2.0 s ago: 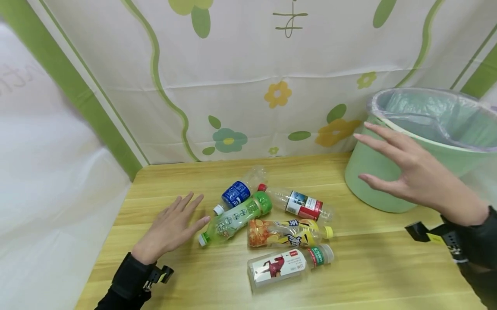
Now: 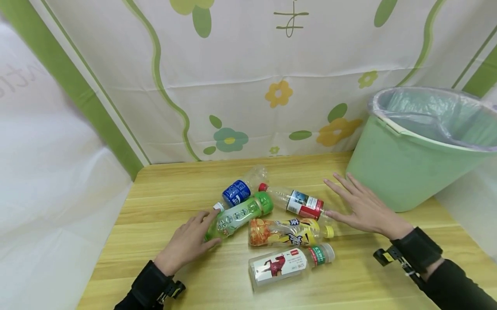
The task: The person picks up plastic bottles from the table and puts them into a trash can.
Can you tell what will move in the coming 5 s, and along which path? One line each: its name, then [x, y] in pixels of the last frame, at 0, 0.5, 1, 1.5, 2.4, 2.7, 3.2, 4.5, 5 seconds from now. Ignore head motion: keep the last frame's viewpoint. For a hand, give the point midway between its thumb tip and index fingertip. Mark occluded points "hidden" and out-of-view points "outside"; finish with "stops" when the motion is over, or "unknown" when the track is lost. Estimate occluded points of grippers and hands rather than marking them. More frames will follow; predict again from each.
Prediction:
green-label plastic bottle: [237, 218] [237, 218] [234, 219] [226, 207] [245, 186] [248, 186] [259, 185] [292, 196] [293, 200]
left hand: [218, 227] [217, 228] [213, 227] [202, 216] [222, 194] [225, 194] [237, 193] [267, 202] [268, 205]
right hand: [328, 198] [329, 199] [330, 197] [332, 195] [335, 189] [333, 189] [330, 188] [317, 196] [318, 200]

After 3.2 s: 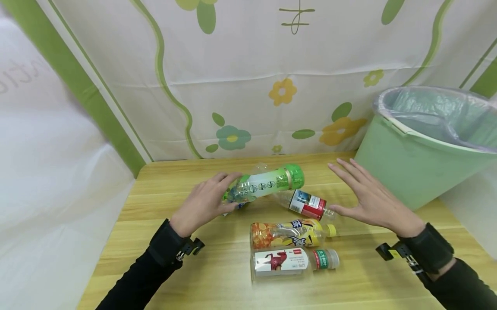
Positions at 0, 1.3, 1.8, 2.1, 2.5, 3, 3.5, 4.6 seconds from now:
green-label plastic bottle: [262, 184] [295, 195] [296, 199] [296, 200] [299, 199] [303, 199] [308, 198] [317, 195]
left hand: [239, 192] [270, 202] [271, 204] [271, 204] [266, 203] [251, 203] [233, 205] unknown
right hand: [333, 188] [320, 196] [321, 200] [321, 200] [325, 199] [328, 199] [333, 199] [343, 195]

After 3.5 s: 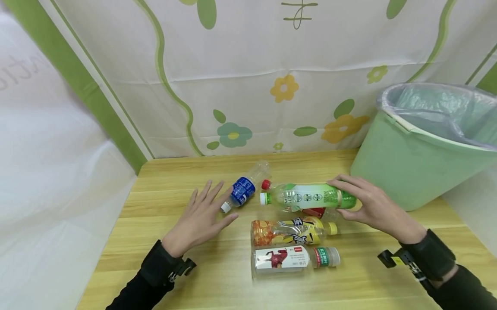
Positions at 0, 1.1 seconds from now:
green-label plastic bottle: [309, 196] [319, 193]
right hand: [335, 198] [345, 194]

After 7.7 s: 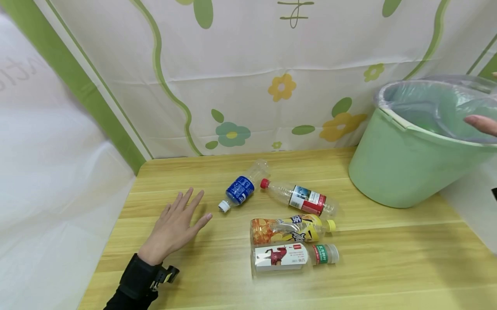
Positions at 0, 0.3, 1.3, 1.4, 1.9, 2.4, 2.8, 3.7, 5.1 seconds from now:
blue-label clear plastic bottle: [244, 187] [244, 187] [244, 187] [244, 187] [244, 187] [244, 187] [244, 187] [245, 185] [225, 172]

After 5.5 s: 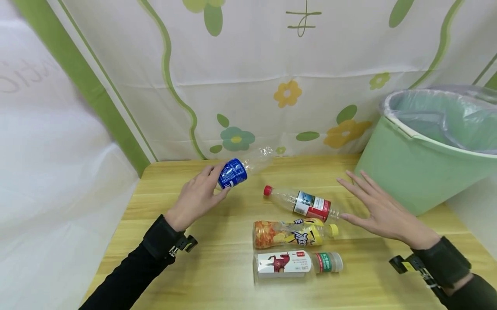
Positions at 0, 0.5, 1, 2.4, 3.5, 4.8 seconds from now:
blue-label clear plastic bottle: [239, 170] [259, 170] [274, 173] [320, 183] [322, 194] [330, 196]
left hand: [228, 177] [246, 175] [260, 176] [307, 185] [310, 194] [240, 191]
right hand: [344, 200] [348, 194] [351, 191] [341, 187] [337, 196] [347, 198]

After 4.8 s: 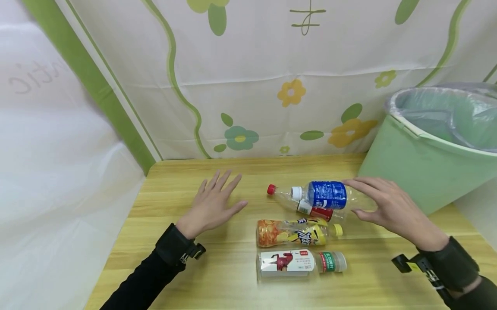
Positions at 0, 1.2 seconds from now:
left hand: [243, 190] [214, 195]

